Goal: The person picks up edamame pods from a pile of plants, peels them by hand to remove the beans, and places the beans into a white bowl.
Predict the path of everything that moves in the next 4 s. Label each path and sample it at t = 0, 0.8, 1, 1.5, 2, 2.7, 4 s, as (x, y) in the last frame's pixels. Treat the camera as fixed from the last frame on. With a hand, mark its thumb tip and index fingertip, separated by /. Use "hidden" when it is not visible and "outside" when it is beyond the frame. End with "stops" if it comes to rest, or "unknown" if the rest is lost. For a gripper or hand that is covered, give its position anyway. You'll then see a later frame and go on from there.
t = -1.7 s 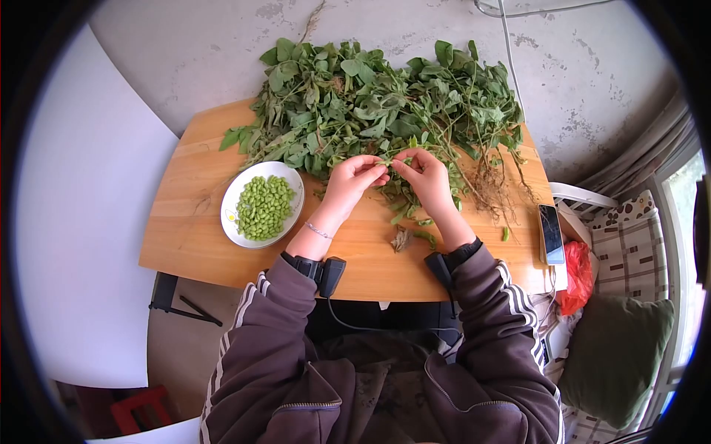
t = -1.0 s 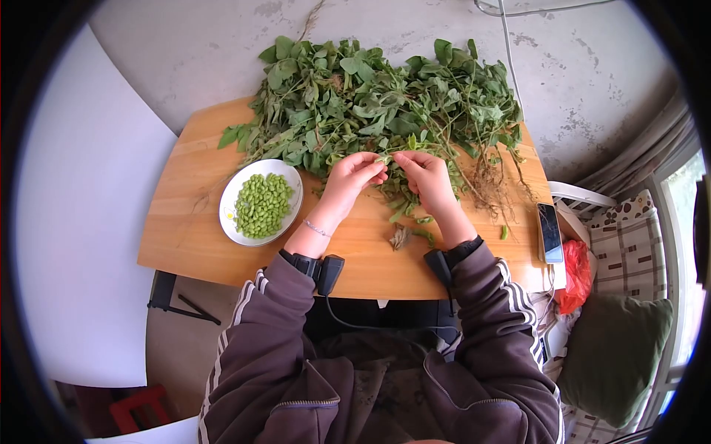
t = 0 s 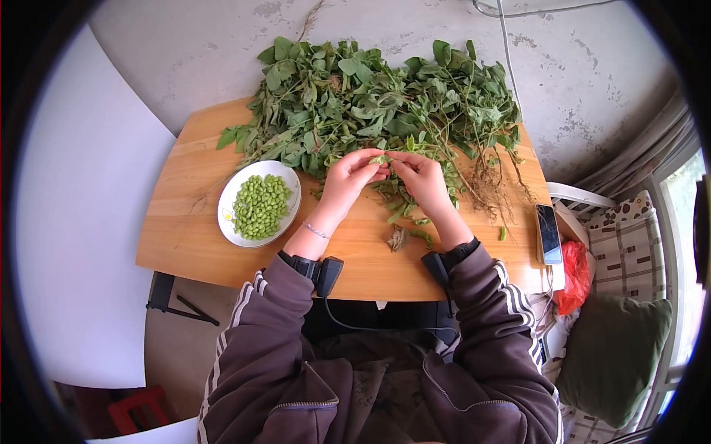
handful of shelled green beans: hidden hidden hidden hidden (273, 177) (252, 191) hidden
left hand: (376, 162)/(382, 151) (375, 179)/(396, 164) (375, 166)/(384, 149) (324, 151)/(333, 146) (366, 164)/(360, 147) (374, 161)/(369, 146) (271, 211)/(278, 191)
right hand: (394, 161)/(389, 154) (419, 153)/(417, 161) (409, 154)/(411, 163) (334, 135)/(320, 131) (252, 159)/(259, 171) (252, 189)/(240, 187) (333, 198)/(326, 187)

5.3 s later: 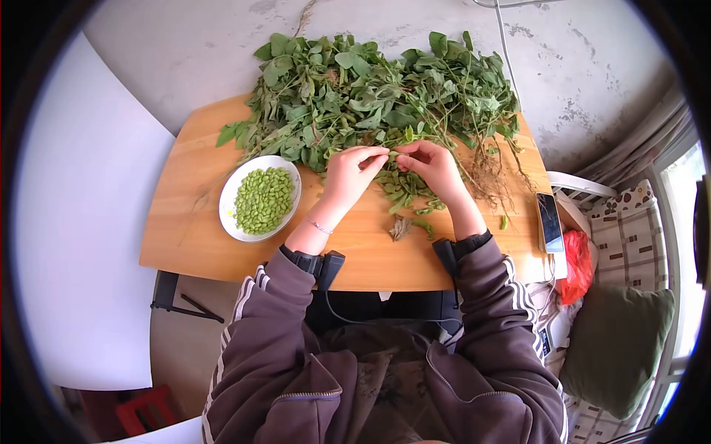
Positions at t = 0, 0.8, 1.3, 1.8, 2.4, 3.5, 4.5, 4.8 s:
left hand: (385, 159)/(386, 149) (387, 167)/(386, 156) (389, 173)/(390, 164) (391, 163)/(388, 159) (364, 146)/(370, 143) (384, 163)/(388, 155) (386, 165)/(385, 153) (384, 163)/(388, 148)
right hand: (400, 158)/(398, 152) (401, 162)/(404, 155) (398, 171)/(409, 170) (402, 157)/(406, 160) (394, 163)/(398, 167) (398, 160)/(398, 161) (394, 160)/(395, 162) (397, 157)/(395, 156)

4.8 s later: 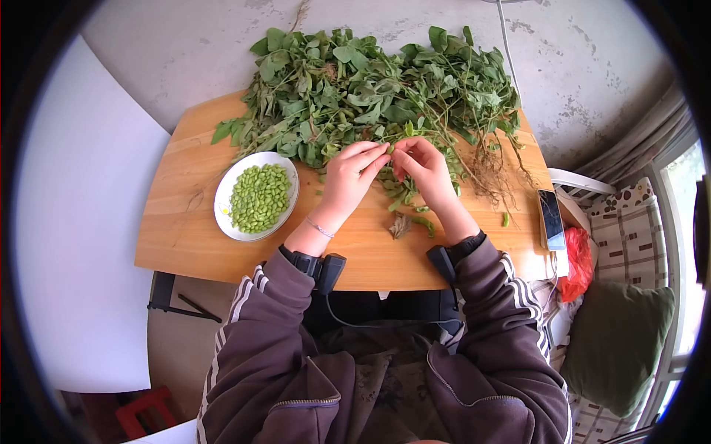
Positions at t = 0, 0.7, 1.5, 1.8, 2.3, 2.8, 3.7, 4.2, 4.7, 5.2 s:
left hand: (385, 158)/(388, 143) (391, 164)/(396, 151) (390, 164)/(393, 151) (391, 164)/(393, 151) (391, 162)/(391, 151) (389, 165)/(388, 154) (386, 165)/(386, 160) (380, 153)/(388, 157) stops
right hand: (397, 152)/(395, 151) (401, 158)/(404, 160) (399, 159)/(402, 160) (400, 159)/(403, 160) (399, 157)/(401, 160) (392, 162)/(397, 165) (393, 161)/(397, 166) (400, 159)/(401, 163) (403, 152)/(401, 154) (398, 154)/(398, 142)

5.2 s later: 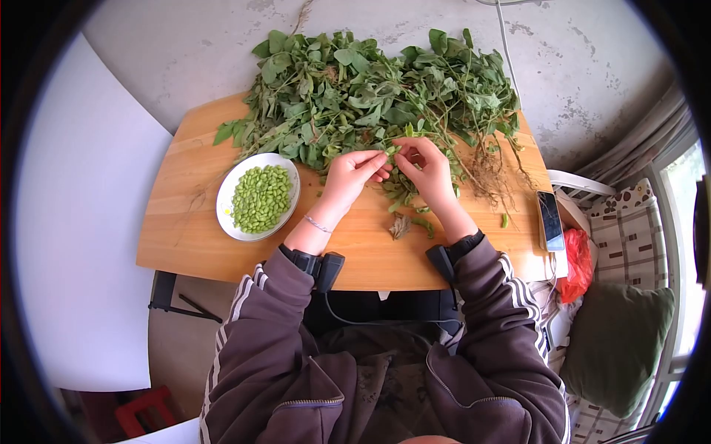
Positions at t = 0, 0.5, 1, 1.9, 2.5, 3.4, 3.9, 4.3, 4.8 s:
green edamame pod: (391, 151) (390, 160) (392, 162) (393, 159) (388, 156) (371, 141) hidden hidden hidden
left hand: (382, 156)/(388, 155) (386, 163)/(389, 160) (387, 165)/(391, 162) (384, 162)/(386, 160) (383, 161)/(385, 158) (364, 148)/(365, 145) (348, 148)/(350, 132) (318, 176)/(323, 169) (338, 179)/(338, 176)
right hand: (398, 155)/(398, 144) (397, 157)/(395, 156) (398, 159)/(395, 157) (412, 144)/(404, 148) (394, 162)/(398, 156) (404, 153)/(403, 156) (413, 149)/(417, 156) (431, 145)/(426, 153) (418, 143)/(402, 145)

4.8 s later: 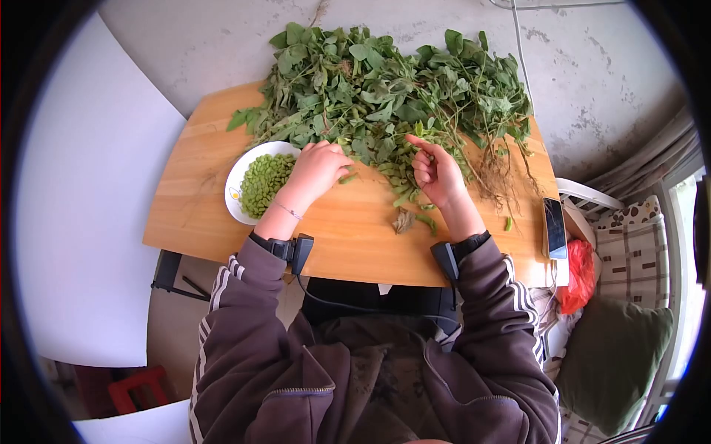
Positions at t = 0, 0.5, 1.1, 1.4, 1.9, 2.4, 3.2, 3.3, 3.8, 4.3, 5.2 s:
green edamame pod: (345, 178) (394, 146) (406, 152) (403, 155) (409, 149) (401, 148) (387, 170) (388, 162) (393, 145) (392, 149) (394, 159)
left hand: (346, 171)/(346, 168) (385, 148)/(385, 144) (402, 158)/(396, 157) (399, 162)/(391, 165) (409, 157)/(397, 156) (399, 151)/(391, 155) (369, 139)/(370, 138) (369, 136)/(372, 133) (383, 146)/(391, 144) (380, 147)/(387, 145) (388, 163)/(389, 159)
right hand: (427, 140)/(410, 141) (412, 141)/(397, 161) (411, 144)/(410, 166) (406, 146)/(411, 168) (414, 142)/(410, 154) (404, 146)/(403, 156) (398, 160)/(399, 169) (400, 155)/(400, 162) (397, 156)/(408, 152) (396, 161)/(406, 156) (395, 167)/(403, 162)

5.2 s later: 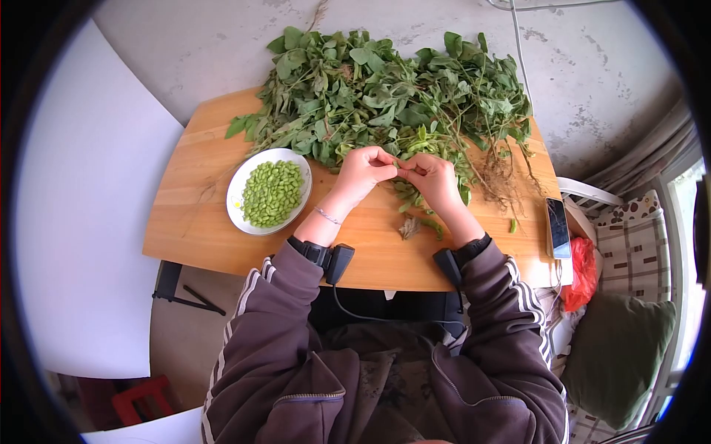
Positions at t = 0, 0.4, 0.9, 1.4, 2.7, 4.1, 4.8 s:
green edamame pod: (399, 164) (399, 164) (403, 153) (400, 153) (399, 160) (388, 137) (405, 152)
left hand: (393, 168)/(394, 164) (395, 165)/(392, 165) (395, 156)/(398, 151) (390, 152)/(395, 152) (392, 160)/(396, 158) (374, 142)/(378, 137) (400, 161)/(398, 149)
right hand: (400, 173)/(408, 168) (398, 172)/(405, 167) (405, 162)/(411, 152) (407, 157)/(407, 152) (402, 168)/(407, 157) (431, 141)/(427, 142) (411, 152)/(408, 153)

